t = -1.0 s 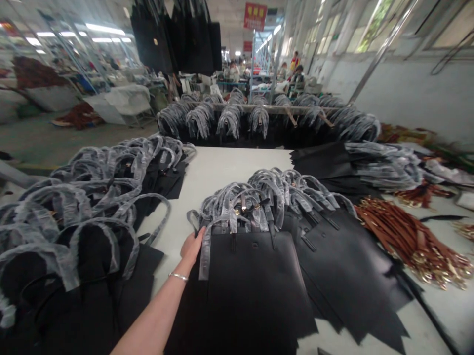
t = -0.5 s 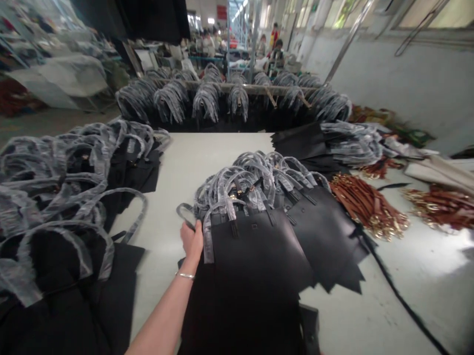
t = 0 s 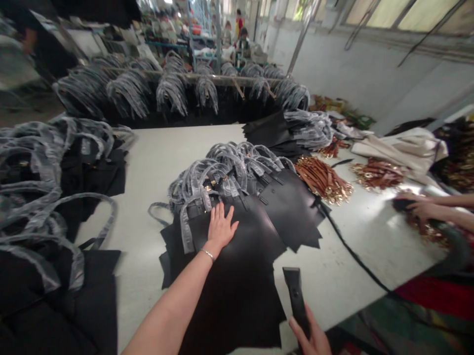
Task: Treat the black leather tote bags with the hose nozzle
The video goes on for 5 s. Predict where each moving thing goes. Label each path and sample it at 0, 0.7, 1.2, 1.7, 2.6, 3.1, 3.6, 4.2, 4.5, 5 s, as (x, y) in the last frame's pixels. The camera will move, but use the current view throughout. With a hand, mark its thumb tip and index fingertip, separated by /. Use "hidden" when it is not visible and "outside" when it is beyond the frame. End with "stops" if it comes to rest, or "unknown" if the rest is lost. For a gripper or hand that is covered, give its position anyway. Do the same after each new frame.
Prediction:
black hose nozzle: (295, 294) (321, 327) (321, 338) (313, 326) (322, 309) (314, 309) (301, 309) (284, 309) (272, 290) (276, 277)
black leather tote bag: (231, 271) (218, 279) (218, 279) (218, 279) (218, 279) (218, 279) (218, 279) (215, 318) (214, 304) (217, 308)
left hand: (237, 222)/(233, 207) (278, 290)/(280, 287) (290, 293)/(287, 296) (284, 278)/(286, 279) (271, 289)/(278, 279) (272, 291)/(277, 280) (272, 292)/(278, 280) outside/(276, 335) (253, 316)/(260, 297) (253, 317)/(261, 297)
right hand: (295, 320)/(299, 302) (322, 343)/(321, 319) outside/(322, 333) (315, 346)/(314, 324) (316, 305)/(317, 308) (307, 312)/(307, 299) unknown

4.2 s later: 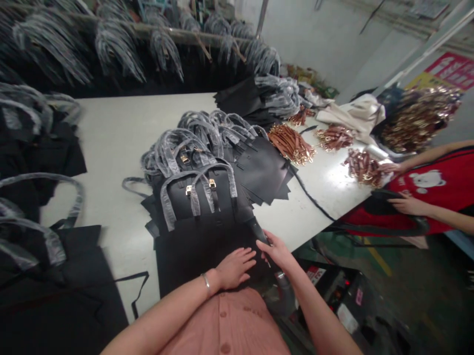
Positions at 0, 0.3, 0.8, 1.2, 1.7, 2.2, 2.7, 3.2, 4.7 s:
black hose nozzle: (260, 238) (250, 228) (253, 218) (263, 222) (262, 212) (225, 231) (210, 244) (205, 240) (218, 243)
left hand: (250, 273)/(256, 258) (238, 250)/(242, 237) (238, 251)/(243, 237) (236, 254)/(242, 241) (237, 254)/(242, 240) (225, 263)/(231, 251) (225, 264)/(230, 257) (225, 263)/(228, 256) (179, 233)/(175, 226)
right hand: (257, 241)/(257, 231) (246, 230)/(245, 223) (250, 221)/(250, 216) (257, 217)/(259, 219) (258, 212)/(258, 209) (225, 241)/(226, 226) (211, 257)/(209, 239) (204, 250)/(205, 235) (218, 258)/(223, 237)

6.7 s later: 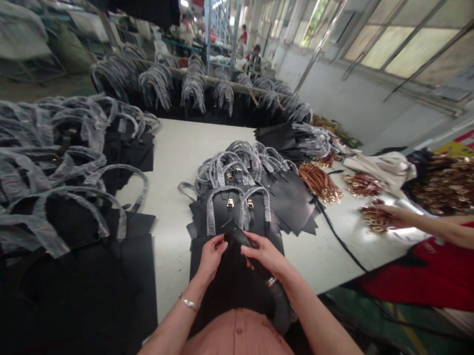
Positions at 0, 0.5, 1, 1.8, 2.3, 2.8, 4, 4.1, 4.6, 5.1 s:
black hose nozzle: (241, 239) (277, 242) (314, 277) (275, 254) (275, 238) (266, 247) (234, 255) (234, 251) (234, 253) (246, 252)
black leather tote bag: (234, 276) (244, 274) (237, 285) (235, 286) (235, 281) (236, 278) stops
left hand: (229, 244)/(230, 237) (233, 241)/(233, 243) (251, 222)/(250, 219) (245, 263)/(248, 255) (246, 264)/(249, 254) (246, 265)/(248, 257) (244, 274)/(245, 274) (243, 277)/(246, 275) (225, 232)/(225, 229) (230, 246)/(229, 240)
right hand: (242, 253)/(239, 237) (279, 252)/(278, 239) (315, 283)/(315, 272) (274, 259)/(272, 249) (272, 241)/(272, 233) (269, 255)/(266, 243) (239, 266)/(234, 250) (235, 261)/(233, 245) (236, 267)/(234, 247) (252, 266)/(247, 247)

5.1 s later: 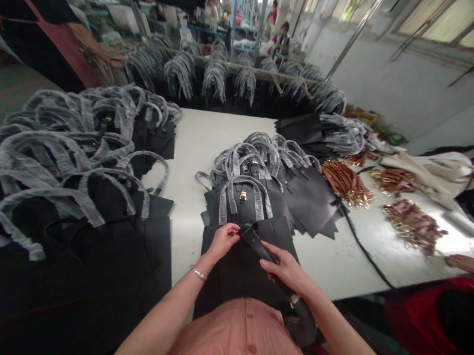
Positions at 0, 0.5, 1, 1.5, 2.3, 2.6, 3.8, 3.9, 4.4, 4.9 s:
black hose nozzle: (256, 245) (266, 240) (273, 249) (263, 261) (273, 248) (275, 251) (268, 240) (262, 239) (257, 235) (256, 248)
left hand: (240, 237)/(240, 231) (246, 244)/(245, 239) (242, 247)/(244, 241) (248, 247)/(250, 255) (243, 241)/(242, 238) (226, 234)/(220, 227) (225, 235)/(222, 233) (225, 237)/(222, 234) (227, 236)/(222, 227) (224, 235)/(223, 229)
right hand: (261, 260)/(258, 241) (270, 257)/(268, 238) (275, 261)/(274, 243) (272, 276)/(265, 256) (276, 263)/(275, 246) (279, 266)/(280, 250) (268, 248)/(268, 236) (262, 246)/(263, 234) (260, 245)/(262, 233) (257, 258)/(258, 244)

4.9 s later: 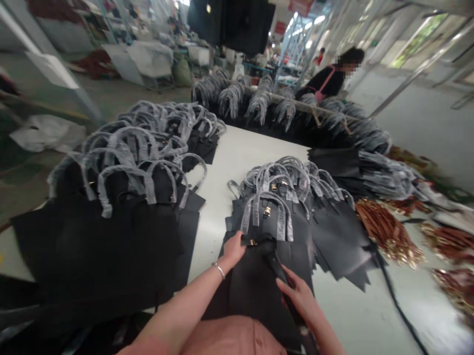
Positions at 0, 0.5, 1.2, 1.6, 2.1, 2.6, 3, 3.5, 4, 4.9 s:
black hose nozzle: (276, 266) (284, 283) (276, 279) (273, 246) (272, 240) (261, 251) (262, 254) (261, 244) (272, 254) (283, 275)
black leather tote bag: (256, 281) (236, 270) (119, 254) (126, 260) stops
black leather tote bag: (270, 229) (270, 229) (270, 229) (239, 275) (240, 270) (237, 275) (235, 274) (234, 274) (237, 278) (254, 287)
left hand: (243, 245)/(243, 238) (212, 224)/(220, 220) (158, 206)/(150, 191) (237, 233)/(234, 220) (238, 234)/(232, 218) (240, 236)/(234, 227) (240, 236)/(234, 227) (240, 237)/(234, 228) (240, 235)/(237, 235) (267, 242)/(261, 246)
right hand: (276, 276)/(277, 264) (287, 301)/(287, 279) (276, 292)/(277, 273) (271, 249)/(274, 240) (268, 234)/(270, 229) (261, 257)/(262, 246) (260, 257)/(262, 247) (261, 252)/(265, 243) (270, 264)/(274, 251) (284, 287)/(283, 271)

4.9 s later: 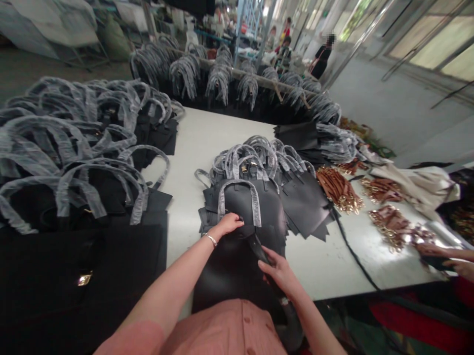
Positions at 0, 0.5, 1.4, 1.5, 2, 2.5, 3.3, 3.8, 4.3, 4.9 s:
black hose nozzle: (259, 250) (250, 248) (205, 231) (207, 233) (218, 230) (256, 239) (263, 234) (239, 245) (244, 235) (241, 250)
black leather tote bag: (236, 268) (235, 264) (234, 264) (236, 265) (235, 260) (230, 257) (231, 256) (230, 261) stops
left hand: (243, 224)/(238, 228) (220, 228)/(225, 228) (220, 265)/(227, 256) (220, 264)/(227, 257) (218, 243)/(222, 240) (234, 205)/(235, 207) (231, 213)/(233, 212) (227, 238)/(229, 237) (227, 240)/(231, 239) (232, 245)/(232, 240)
right hand: (261, 261)/(260, 246) (252, 261)/(251, 245) (206, 237)/(206, 228) (207, 240)/(207, 230) (221, 242)/(222, 226) (256, 254)/(261, 239) (265, 250)/(268, 233) (245, 256)/(242, 243) (249, 247)/(248, 234) (250, 266)/(248, 250)

